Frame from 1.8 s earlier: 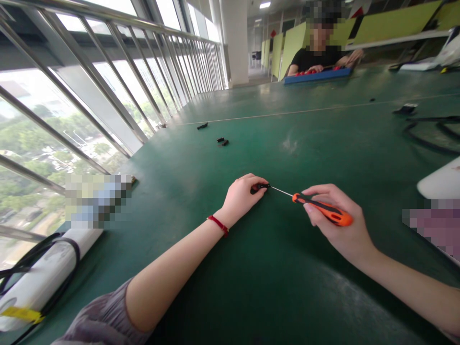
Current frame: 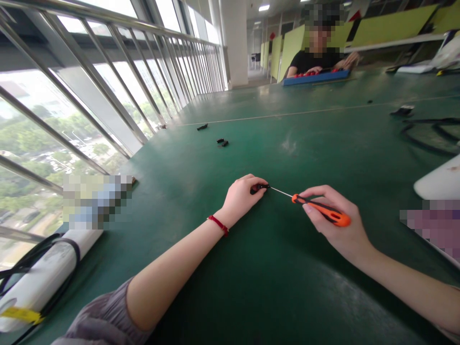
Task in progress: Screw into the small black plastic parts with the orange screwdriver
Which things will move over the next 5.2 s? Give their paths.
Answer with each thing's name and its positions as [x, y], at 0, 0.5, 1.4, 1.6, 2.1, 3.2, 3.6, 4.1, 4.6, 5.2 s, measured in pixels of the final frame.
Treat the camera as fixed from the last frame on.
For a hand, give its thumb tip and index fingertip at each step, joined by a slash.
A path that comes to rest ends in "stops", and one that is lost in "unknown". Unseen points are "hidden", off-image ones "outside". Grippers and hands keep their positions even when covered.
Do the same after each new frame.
orange and black screwdriver: [320, 208] [320, 208] [326, 208] [326, 207] [326, 209] [324, 210] [324, 211] [321, 206] [329, 204] [325, 205]
right hand: [301, 207]/[300, 201] [303, 206]/[304, 201] [306, 203]/[309, 197] [310, 203]/[316, 186] [305, 204]/[306, 198] [304, 207]/[308, 195] [303, 208]/[301, 197] [304, 205]/[307, 195] [308, 202]/[308, 199] [305, 205]/[305, 201]

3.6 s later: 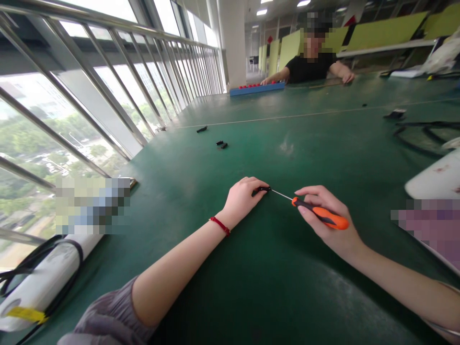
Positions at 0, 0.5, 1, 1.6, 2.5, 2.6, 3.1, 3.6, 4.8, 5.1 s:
right hand: [300, 208]/[298, 197] [301, 205]/[304, 196] [304, 202]/[305, 199] [302, 205]/[302, 202] [305, 204]/[311, 189] [303, 204]/[304, 196] [302, 207]/[304, 193] [305, 205]/[309, 189] [304, 207]/[306, 195] [302, 206]/[304, 198]

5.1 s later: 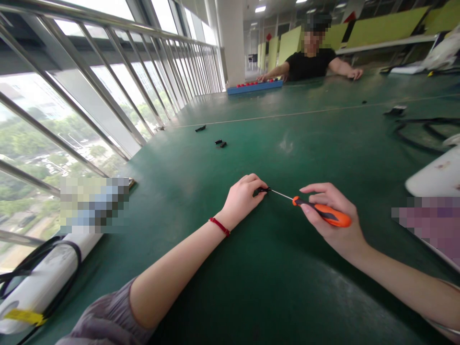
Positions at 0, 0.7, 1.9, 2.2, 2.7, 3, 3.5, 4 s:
orange and black screwdriver: [320, 210] [320, 199] [320, 209] [320, 209] [320, 209] [319, 200] [320, 199] [321, 206]
right hand: [302, 205]/[304, 197] [305, 202]/[312, 187] [301, 205]/[304, 201] [304, 204]/[310, 191] [300, 206]/[302, 196] [303, 204]/[307, 191] stops

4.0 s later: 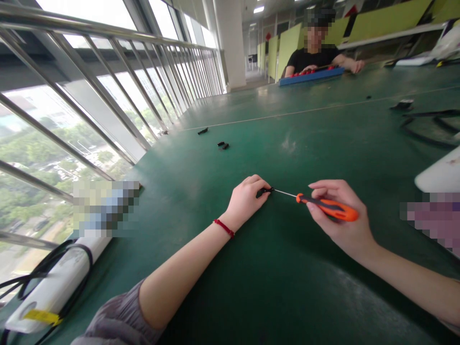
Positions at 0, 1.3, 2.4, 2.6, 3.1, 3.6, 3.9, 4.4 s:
orange and black screwdriver: [326, 206] [331, 208] [318, 207] [318, 207] [306, 195] [293, 202] [295, 205] [305, 194]
left hand: [267, 193]/[271, 192] [268, 192]/[271, 191] [266, 189]/[269, 189] [265, 188]/[269, 186] [267, 195]/[270, 194] [274, 206]/[277, 204] [276, 210]/[278, 206] [265, 199]/[266, 198]
right hand: [308, 204]/[310, 190] [310, 202]/[307, 201] [302, 206]/[299, 201] [301, 205]/[299, 201] [292, 202]/[291, 196] [283, 211]/[280, 204] [285, 211]/[282, 208] [293, 200]/[291, 196]

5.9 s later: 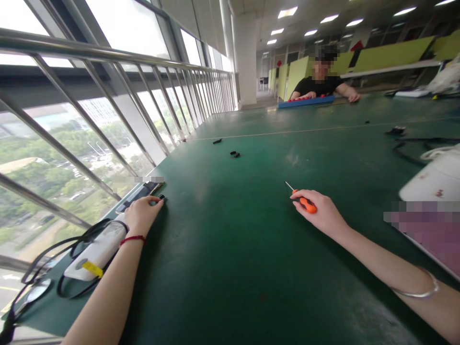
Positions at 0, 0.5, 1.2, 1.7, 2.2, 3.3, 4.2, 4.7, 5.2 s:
orange and black screwdriver: [302, 198] [301, 199] [301, 199] [301, 200] [301, 198] [314, 204] stops
small black plastic part: [160, 198] [158, 197] [158, 198] [159, 197] [221, 192] [266, 191] stops
left hand: [163, 201]/[158, 202] [158, 199]/[153, 199] [157, 199]/[152, 200] [160, 200]/[153, 199] [225, 195]/[223, 193] [270, 193]/[273, 192] stops
right hand: [296, 205]/[291, 201] [297, 205]/[291, 202] [296, 206]/[290, 201] [296, 206]/[290, 202] [293, 204]/[291, 199] [303, 201]/[302, 204] [304, 197]/[303, 201] [300, 200]/[302, 196] [300, 201]/[303, 197]

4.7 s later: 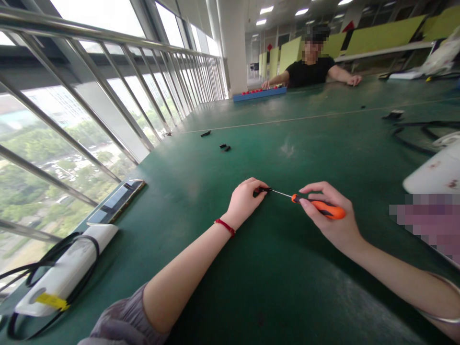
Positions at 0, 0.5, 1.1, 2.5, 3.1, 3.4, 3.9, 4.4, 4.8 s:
orange and black screwdriver: [317, 205] [316, 206] [316, 196] [316, 207] [315, 196] [317, 207] [316, 205] [314, 208] [315, 210]
right hand: [300, 201]/[302, 196] [300, 202]/[303, 198] [304, 201]/[309, 189] [300, 204]/[301, 198] [305, 202]/[311, 186] [301, 204]/[302, 203] [302, 204]/[304, 197] [299, 207]/[300, 203] [297, 208]/[299, 204]

